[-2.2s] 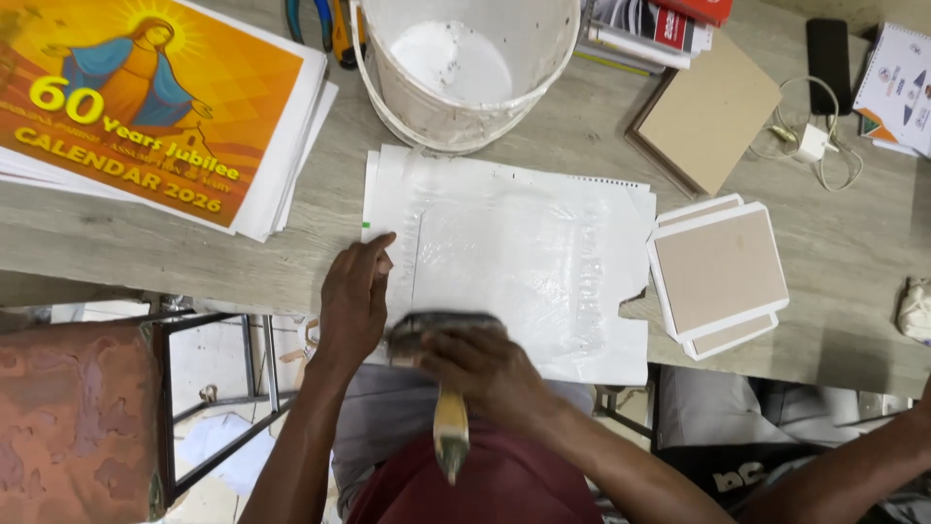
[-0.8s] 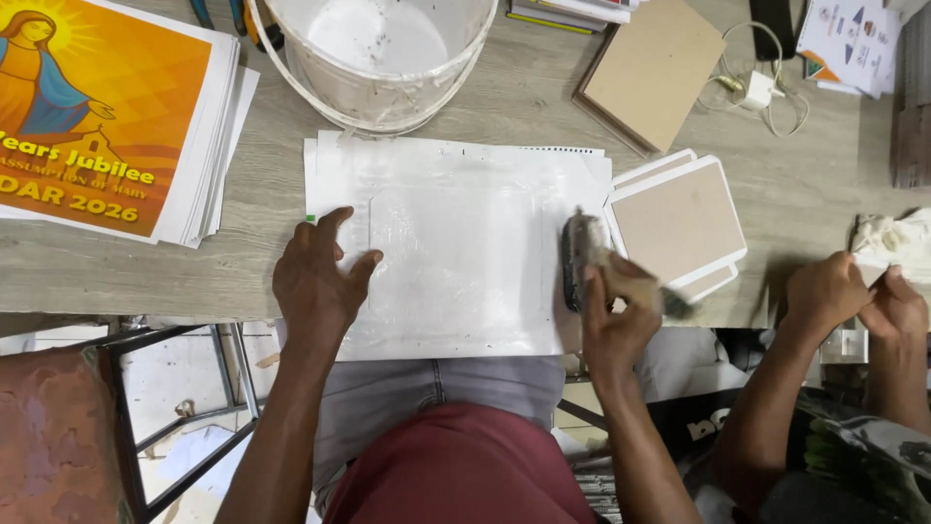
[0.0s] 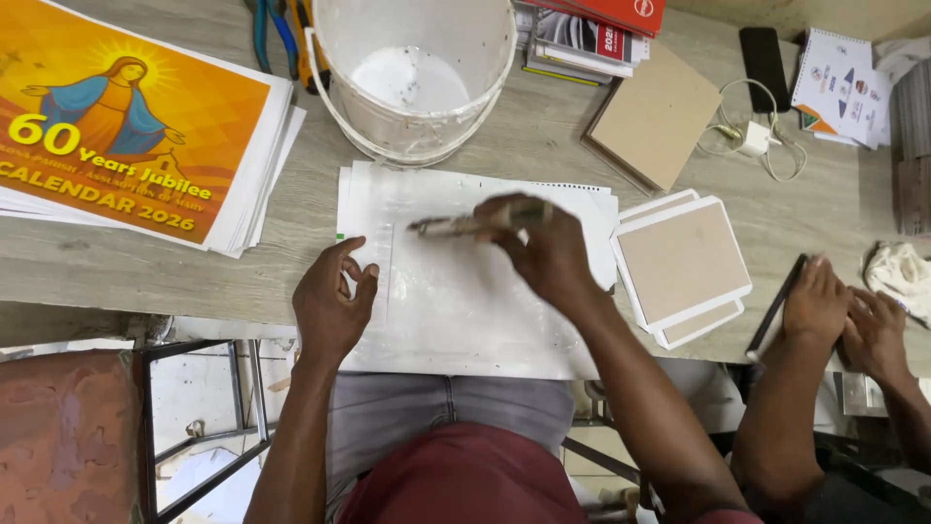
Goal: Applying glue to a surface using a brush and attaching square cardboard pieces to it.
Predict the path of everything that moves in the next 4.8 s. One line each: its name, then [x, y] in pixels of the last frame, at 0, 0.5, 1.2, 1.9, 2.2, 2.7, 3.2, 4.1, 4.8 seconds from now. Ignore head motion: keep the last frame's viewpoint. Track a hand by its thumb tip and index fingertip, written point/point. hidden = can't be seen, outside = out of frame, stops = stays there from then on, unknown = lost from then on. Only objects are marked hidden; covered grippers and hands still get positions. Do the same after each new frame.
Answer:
wide glue brush: [468, 224] [480, 158] stops
brown cardboard piece: [656, 116] [656, 116] [656, 116] [656, 116] [656, 116] [656, 116] [656, 116] [666, 100] [669, 100]
left hand: [374, 271]/[362, 243] [367, 272]/[369, 257] [366, 270]/[374, 261] stops
right hand: [475, 239]/[480, 220] [595, 125]/[607, 110] [607, 145]/[619, 129] [596, 126]/[626, 131] [586, 126]/[625, 130] [611, 150]/[615, 128] [611, 152]/[599, 124] [610, 159]/[619, 136] [638, 157]/[637, 145]

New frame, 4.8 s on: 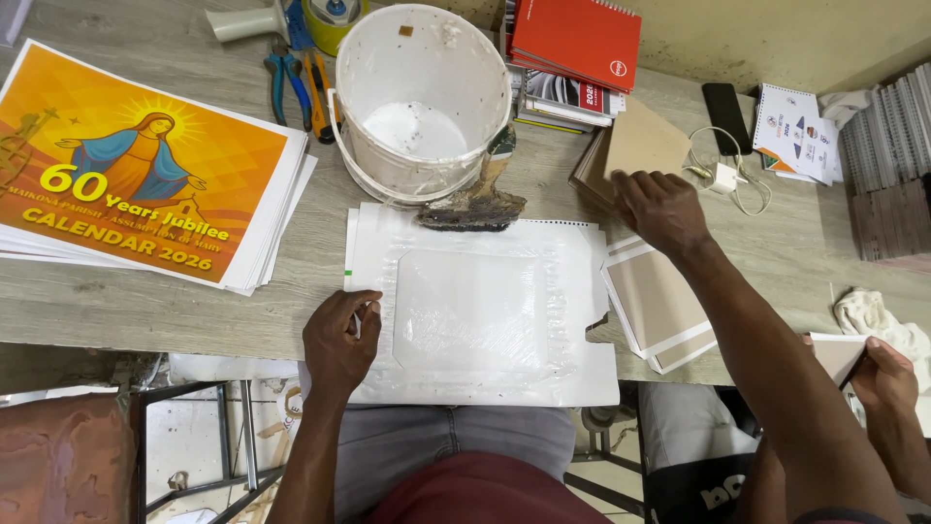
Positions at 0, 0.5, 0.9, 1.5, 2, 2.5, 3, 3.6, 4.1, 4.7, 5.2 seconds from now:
brown cardboard piece: [646, 147] [638, 155] [710, 173] [487, 314] [475, 305] stops
left hand: [372, 305]/[380, 299] [373, 303]/[382, 297] [382, 308]/[381, 290] [395, 334]/[389, 292] [397, 331]/[403, 295] [399, 330]/[403, 292] stops
right hand: [620, 195]/[619, 184] [612, 216]/[612, 187] [776, 187]/[770, 173] [556, 326]/[568, 310] [537, 316]/[547, 303] [539, 330]/[541, 307] stops

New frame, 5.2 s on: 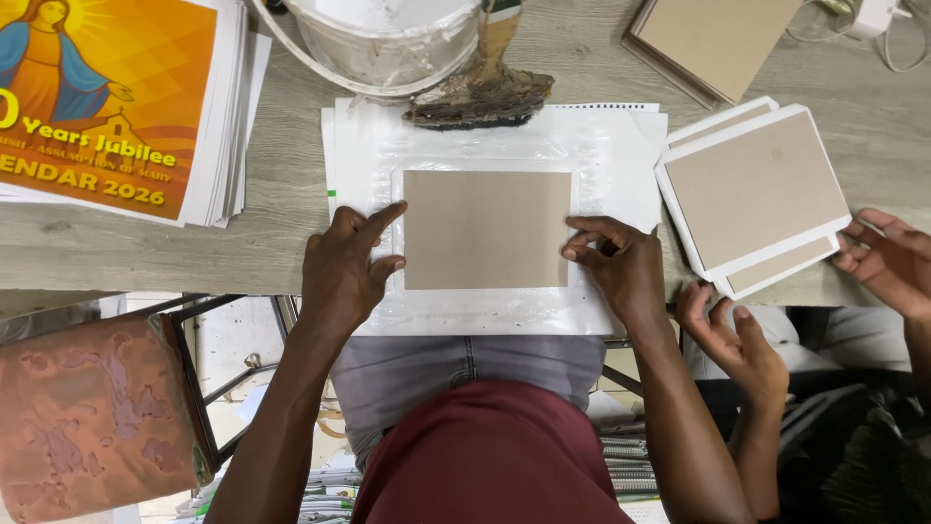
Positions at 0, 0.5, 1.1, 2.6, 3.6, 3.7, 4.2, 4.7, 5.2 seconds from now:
brown cardboard piece: [486, 230] [485, 230] [486, 230] [487, 226] [485, 230] [486, 231] [488, 232] [491, 235] [744, 229]
cover sheet, white with black printed side: [484, 230] [484, 230] [484, 230] [484, 230] [484, 230] [484, 230] [484, 230] [488, 232] [742, 226]
left hand: [400, 259]/[400, 208] [401, 260]/[399, 210] [399, 260]/[400, 209] [486, 301]/[493, 267] [492, 296]/[494, 278] [490, 296]/[495, 278] [449, 300]/[477, 259] [460, 330]/[472, 313] [478, 324]/[477, 302]
right hand: [565, 252]/[567, 229] [566, 254]/[568, 229] [568, 256]/[566, 228] [506, 299]/[510, 284] [514, 293]/[514, 282] [510, 293]/[511, 281] [481, 291]/[479, 283] [486, 299]/[482, 295] [787, 296]/[786, 287]

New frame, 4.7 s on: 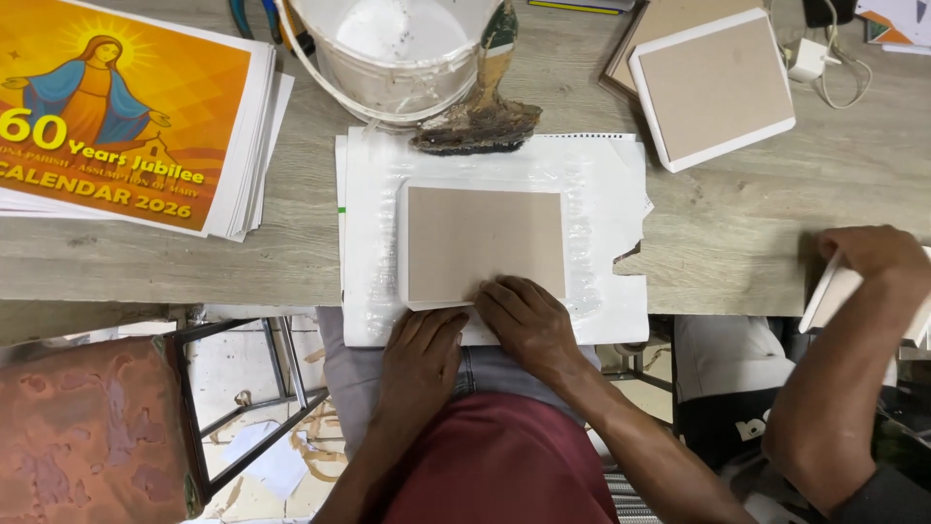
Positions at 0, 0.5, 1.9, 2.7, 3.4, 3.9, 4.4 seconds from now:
wide glue brush: [482, 112] [482, 112] [482, 112] outside outside [464, 187] [483, 192]
brown cardboard piece: [484, 245] [710, 229] [693, 239] stops
cover sheet, white with black printed side: [482, 245] [709, 229] [693, 239] stops
left hand: [457, 332]/[468, 317] [474, 324]/[473, 303] [347, 240]/[343, 223] [349, 243]/[357, 233] [351, 244]/[354, 229] [388, 267]/[354, 217] [393, 266]/[355, 220]
right hand: [481, 301]/[477, 298] [749, 282]/[749, 277] [576, 159]/[599, 120] outside outside [452, 202]/[456, 165] [467, 186]/[493, 164]

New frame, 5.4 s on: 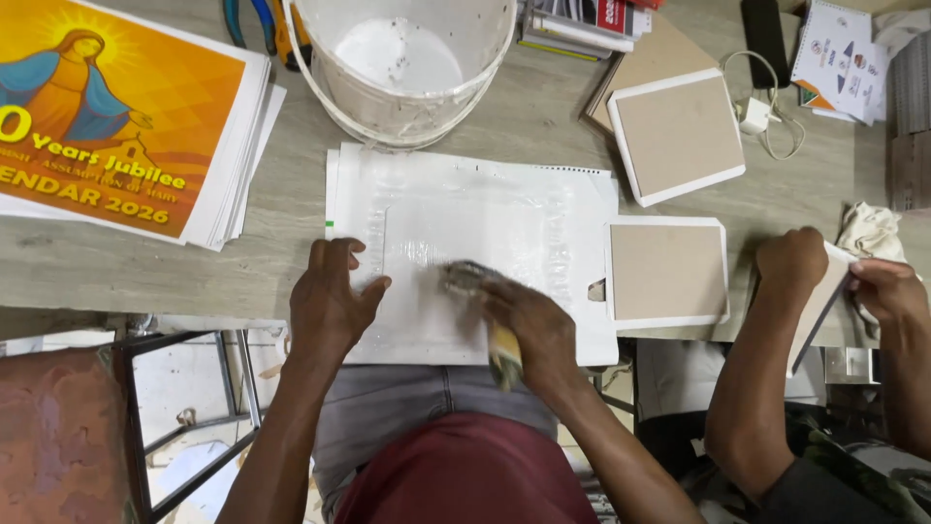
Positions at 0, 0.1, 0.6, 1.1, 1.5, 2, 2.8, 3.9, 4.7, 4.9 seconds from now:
wide glue brush: [487, 306] [449, 334] [419, 358] [435, 270] [452, 218] [560, 284] [438, 340] [476, 145] stops
brown cardboard piece: [652, 57] [652, 57] [652, 57] [652, 57] [652, 57] [652, 57] [652, 57] [652, 57] [672, 81] [681, 95]
cardboard with white paper border: [676, 137] [676, 137] [676, 137] [676, 137] [676, 137] [676, 137] [676, 137] [702, 175] [718, 190] [718, 190]
left hand: [386, 286]/[361, 252] [385, 285]/[363, 254] [341, 265]/[351, 239] [355, 278]/[353, 241] [393, 283]/[349, 231] [390, 272]/[350, 235] [362, 253]/[341, 234] [354, 264]/[348, 246] [355, 265]/[353, 250] [357, 266]/[354, 250]
right hand: [481, 331]/[473, 316] [448, 336]/[436, 324] [404, 370]/[390, 356] [424, 290]/[431, 272] [429, 204]/[471, 240] [544, 259]/[567, 288] [448, 354]/[438, 331] [639, 136]/[646, 129] [623, 134]/[630, 125] [726, 115]/[719, 96]

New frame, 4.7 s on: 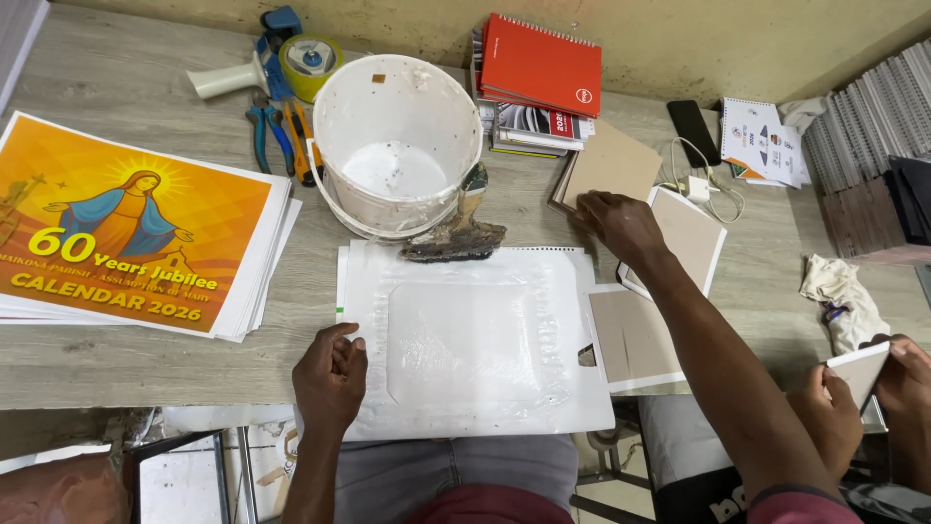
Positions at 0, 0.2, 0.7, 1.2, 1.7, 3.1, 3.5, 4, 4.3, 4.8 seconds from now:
brown cardboard piece: [614, 169] [620, 181] [503, 351] [468, 342] [468, 335] [471, 333] [472, 332] [476, 328] [475, 322] [469, 323]
left hand: [359, 343]/[356, 330] [360, 343]/[358, 330] [399, 373]/[379, 325] [390, 370]/[395, 329] stops
right hand: [583, 212]/[587, 205] [657, 192]/[648, 179] [574, 338]/[584, 320] [529, 334]/[542, 319] [536, 353]/[535, 328] stops

